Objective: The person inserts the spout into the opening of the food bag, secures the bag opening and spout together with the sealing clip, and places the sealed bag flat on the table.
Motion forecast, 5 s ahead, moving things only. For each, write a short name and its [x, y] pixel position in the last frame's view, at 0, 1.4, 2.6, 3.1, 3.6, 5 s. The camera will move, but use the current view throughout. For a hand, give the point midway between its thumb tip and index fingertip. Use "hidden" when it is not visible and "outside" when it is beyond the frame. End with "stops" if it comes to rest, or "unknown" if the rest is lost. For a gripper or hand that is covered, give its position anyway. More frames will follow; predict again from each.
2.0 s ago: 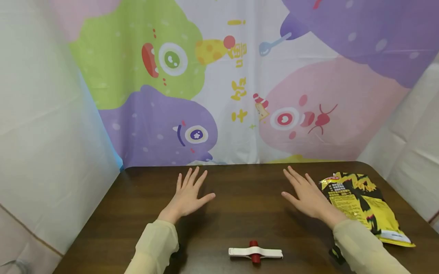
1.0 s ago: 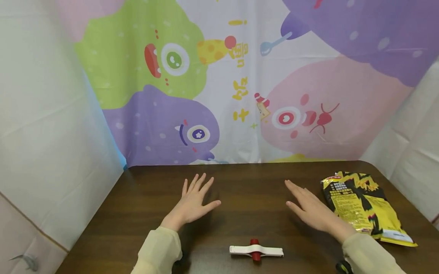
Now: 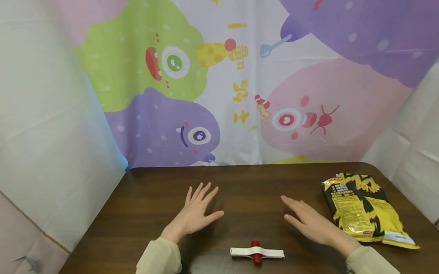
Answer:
white sealing clip: [257, 252] [257, 252] [255, 248] [255, 245] [254, 235] [252, 220]
red plastic spout: [257, 253] [257, 253] [255, 250] [255, 240] [253, 228] [250, 213]
right hand: [276, 202] [267, 228] [270, 250] [268, 241] [264, 233] [263, 213]

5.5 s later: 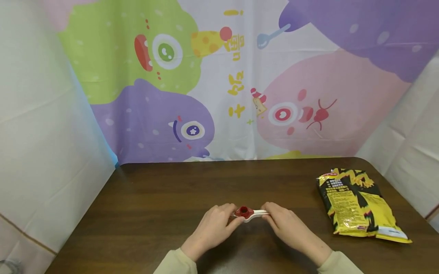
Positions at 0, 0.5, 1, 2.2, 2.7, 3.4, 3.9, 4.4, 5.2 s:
white sealing clip: [246, 218] [245, 218] [245, 219] [243, 221] [240, 227] stops
red plastic spout: [244, 212] [244, 213] [242, 213] [238, 210] [235, 212] [236, 215] [237, 218] stops
right hand: [257, 211] [253, 213] [252, 214] [255, 217] [254, 226] [253, 232] [253, 229] [252, 227] [250, 232]

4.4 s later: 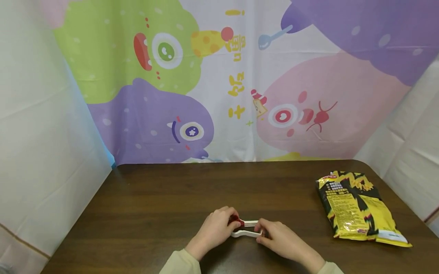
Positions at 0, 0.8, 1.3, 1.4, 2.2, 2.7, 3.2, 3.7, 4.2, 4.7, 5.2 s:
red plastic spout: [237, 222] [236, 224] [236, 224] [236, 224] [237, 224] [236, 223] [236, 221] [239, 220] [241, 221] [245, 222] [248, 222]
left hand: [236, 217] [235, 215] [235, 216] [235, 216] [237, 215] [237, 214] [237, 212] [239, 212] [241, 213] [243, 214] [247, 212]
right hand: [251, 230] [250, 236] [250, 237] [250, 238] [250, 240] [257, 230] [281, 213] [304, 203] [325, 193] [344, 192] [358, 191]

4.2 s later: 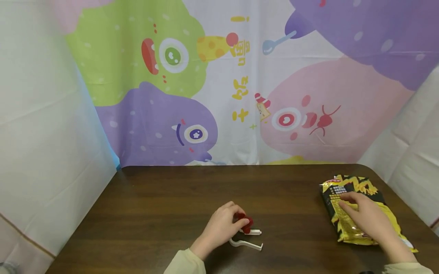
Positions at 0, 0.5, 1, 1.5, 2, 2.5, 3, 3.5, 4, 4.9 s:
red plastic spout: [245, 223] [248, 225] [252, 224] [253, 226] [252, 225] [252, 225] [253, 225] [254, 225] [256, 223] [259, 216]
yellow and black chip bag: [363, 211] [363, 211] [363, 211] [363, 212] [363, 211] [361, 210] [360, 208] [353, 210] [343, 212] [327, 216]
left hand: [244, 215] [247, 216] [250, 215] [251, 216] [250, 216] [250, 216] [251, 216] [252, 216] [255, 215] [258, 209]
right hand: [329, 196] [348, 195] [362, 195] [364, 197] [369, 196] [373, 193] [369, 194] [367, 195] [353, 196] [336, 199]

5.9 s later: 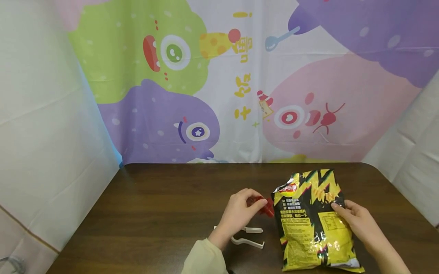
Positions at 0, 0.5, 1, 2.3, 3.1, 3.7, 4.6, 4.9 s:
red plastic spout: [263, 205] [259, 194] [259, 188] [263, 191] [266, 192] [261, 193] stops
yellow and black chip bag: [313, 220] [309, 223] [305, 225] [296, 227] [295, 226] [296, 226] stops
left hand: [261, 198] [256, 188] [256, 181] [262, 185] [261, 186] [262, 191] stops
right hand: [325, 202] [321, 202] [317, 206] [310, 208] stops

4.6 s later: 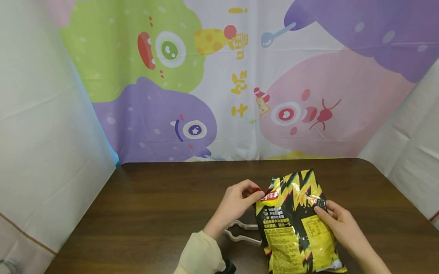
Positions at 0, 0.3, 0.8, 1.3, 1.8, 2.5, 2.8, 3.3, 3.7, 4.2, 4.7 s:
red plastic spout: [257, 191] [257, 191] [257, 191] [258, 192] [260, 193] [260, 193] [261, 194] [262, 194] stops
left hand: [258, 191] [259, 190] [261, 188] [261, 189] [263, 192] [264, 192] stops
right hand: [308, 202] [308, 202] [308, 203] [309, 201] [312, 192] [288, 176] [275, 185] [270, 188] [270, 191] stops

